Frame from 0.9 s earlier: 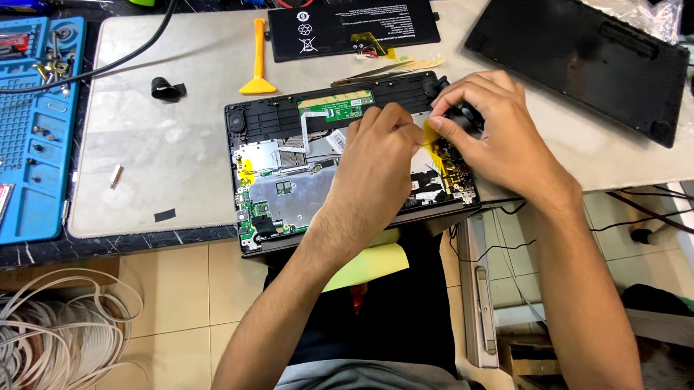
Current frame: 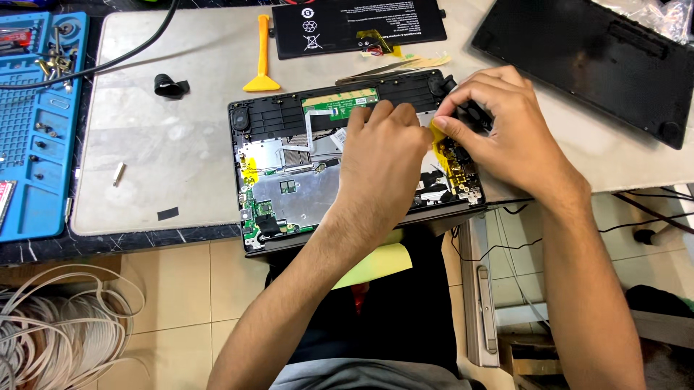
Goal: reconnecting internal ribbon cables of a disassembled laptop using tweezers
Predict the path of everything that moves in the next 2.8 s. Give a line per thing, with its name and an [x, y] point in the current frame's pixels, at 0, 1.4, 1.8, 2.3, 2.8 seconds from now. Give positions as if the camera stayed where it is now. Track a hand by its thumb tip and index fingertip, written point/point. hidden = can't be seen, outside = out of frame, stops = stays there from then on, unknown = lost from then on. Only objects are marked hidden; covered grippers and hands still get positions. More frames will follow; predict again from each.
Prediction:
small piece of yellow tape: [437, 132] hidden [434, 137] [433, 139] [438, 146]
left hand: [391, 158]/[414, 154] [407, 151]/[429, 138] [431, 149]/[427, 142] [428, 156]/[431, 146] [449, 179]/[433, 142]
right hand: [438, 120]/[442, 115] [433, 123]/[440, 116] [450, 139]/[450, 134] [454, 141]/[444, 136] [455, 147]/[441, 138]

